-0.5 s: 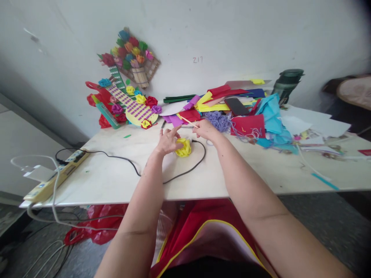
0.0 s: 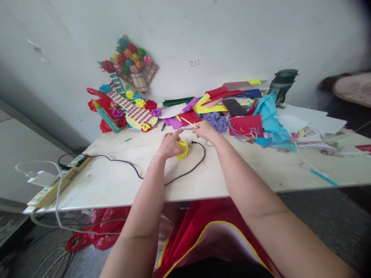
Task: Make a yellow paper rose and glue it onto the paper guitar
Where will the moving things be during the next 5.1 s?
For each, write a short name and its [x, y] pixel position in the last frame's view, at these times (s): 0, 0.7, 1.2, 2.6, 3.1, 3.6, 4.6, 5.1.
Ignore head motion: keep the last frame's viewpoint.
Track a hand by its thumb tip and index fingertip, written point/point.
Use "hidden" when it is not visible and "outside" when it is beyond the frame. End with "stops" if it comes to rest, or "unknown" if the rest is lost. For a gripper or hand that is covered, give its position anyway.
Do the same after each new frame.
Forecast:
yellow paper rose: [182, 150] [177, 137] [176, 136] [175, 140] stops
thin wooden stick: [192, 124] [189, 124] [183, 125] [190, 121] [186, 122] [184, 126] [191, 129] [190, 129]
left hand: [182, 149]/[184, 131] [177, 133]/[169, 120] [175, 135]/[170, 123] [175, 140]/[175, 130] [176, 140]/[177, 129] [173, 138]/[173, 128] [170, 133]/[176, 131] [173, 133]/[176, 134]
right hand: [194, 131]/[193, 134] [185, 125]/[185, 131] [180, 130]/[184, 132] [186, 126]/[190, 131] [179, 128]/[188, 132] [184, 124]/[188, 130] [192, 131]/[197, 134] [190, 132]/[193, 134]

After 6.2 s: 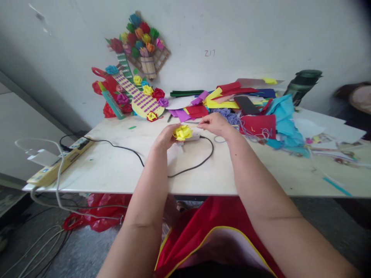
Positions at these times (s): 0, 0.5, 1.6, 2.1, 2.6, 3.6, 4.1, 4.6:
left hand: [181, 124]/[184, 125] [180, 124]/[184, 125] [183, 125]/[186, 128] [183, 125]/[187, 128] [183, 124]/[187, 127] [186, 130]/[187, 127] stops
right hand: [198, 126]/[198, 128] [197, 126]/[198, 129] [190, 126]/[187, 124] unknown

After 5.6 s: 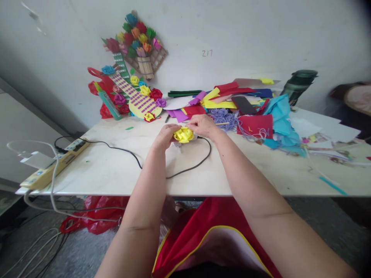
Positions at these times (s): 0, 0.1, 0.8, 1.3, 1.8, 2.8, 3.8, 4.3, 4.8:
yellow paper rose: [184, 136] [184, 136] [186, 137] [186, 136] [186, 133] [184, 131] [178, 125] [171, 120] [170, 120]
thin wooden stick: [204, 124] [204, 124] [205, 125] [205, 124] [204, 123] [203, 121] [190, 118] [175, 110] [174, 111]
white hot glue gun: [184, 140] [184, 140] [184, 140] [184, 140] [184, 140] [184, 140] [184, 140] [181, 138] [189, 129]
left hand: [182, 127]/[182, 129] [182, 127]/[182, 130] [185, 134]/[185, 129] [185, 133]/[184, 127] [186, 130]/[184, 123] [181, 123]/[182, 123] [172, 119]/[172, 121] [163, 115]/[164, 117] [162, 115]/[163, 117]
right hand: [188, 125]/[187, 129] [189, 126]/[185, 127] [190, 128]/[186, 128] [190, 127]/[187, 127] [190, 123]/[186, 124] [188, 123]/[184, 124] [192, 119]/[187, 116] [187, 142]/[181, 134] unknown

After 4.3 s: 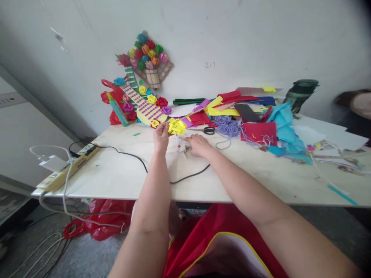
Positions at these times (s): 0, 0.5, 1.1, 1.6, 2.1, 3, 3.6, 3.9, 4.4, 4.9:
yellow paper rose: [177, 127] [175, 127] [185, 133] [186, 133] [187, 133] [182, 131] [164, 123] [177, 127] [185, 135] [186, 137]
thin wooden stick: [181, 117] [179, 118] [190, 125] [190, 125] [190, 124] [188, 123] [168, 112] [181, 118] [194, 127] [196, 130]
white hot glue gun: [187, 144] [194, 135] [205, 123] [204, 124] [203, 124] [206, 119] [192, 134] [186, 143] [190, 145] [190, 145]
left hand: [169, 122]/[170, 124] [168, 123]/[169, 124] [180, 127]/[180, 128] [181, 127]/[181, 128] [182, 127]/[182, 128] [177, 125]/[177, 127] [155, 123]/[157, 123] [170, 123]/[171, 124] [180, 128]/[180, 129] [182, 130]/[182, 131]

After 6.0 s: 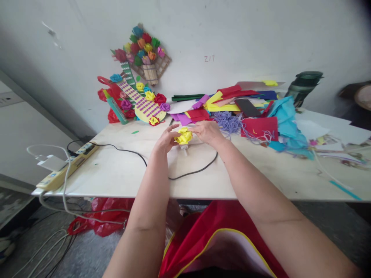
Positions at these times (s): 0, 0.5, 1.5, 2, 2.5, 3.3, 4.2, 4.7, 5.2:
right hand: [193, 131]/[188, 130] [193, 128]/[189, 127] [200, 128]/[196, 128] [201, 127]/[197, 128] [200, 128]/[196, 128] [202, 127]/[200, 128] stops

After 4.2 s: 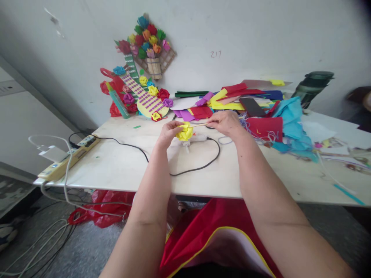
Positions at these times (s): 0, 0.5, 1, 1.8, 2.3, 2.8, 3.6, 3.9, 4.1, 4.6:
thin wooden stick: [200, 124] [201, 125] [202, 125] [200, 123] [203, 120] [196, 116] [196, 123] stops
left hand: [185, 129]/[183, 126] [184, 129]/[184, 126] [184, 131]/[183, 125] [180, 129]/[179, 124] [178, 127]/[176, 122] [182, 130]/[180, 119] [187, 133]/[186, 119] [186, 127]/[189, 125] [186, 126]/[188, 127] [187, 127]/[188, 128]
right hand: [207, 123]/[204, 124] [208, 124]/[205, 125] [208, 124]/[205, 125] [207, 122]/[206, 124] [211, 120]/[209, 121] [201, 121]/[199, 119] [198, 127]/[191, 123] [197, 126]/[190, 123] [194, 126]/[188, 124] [193, 127]/[186, 125]

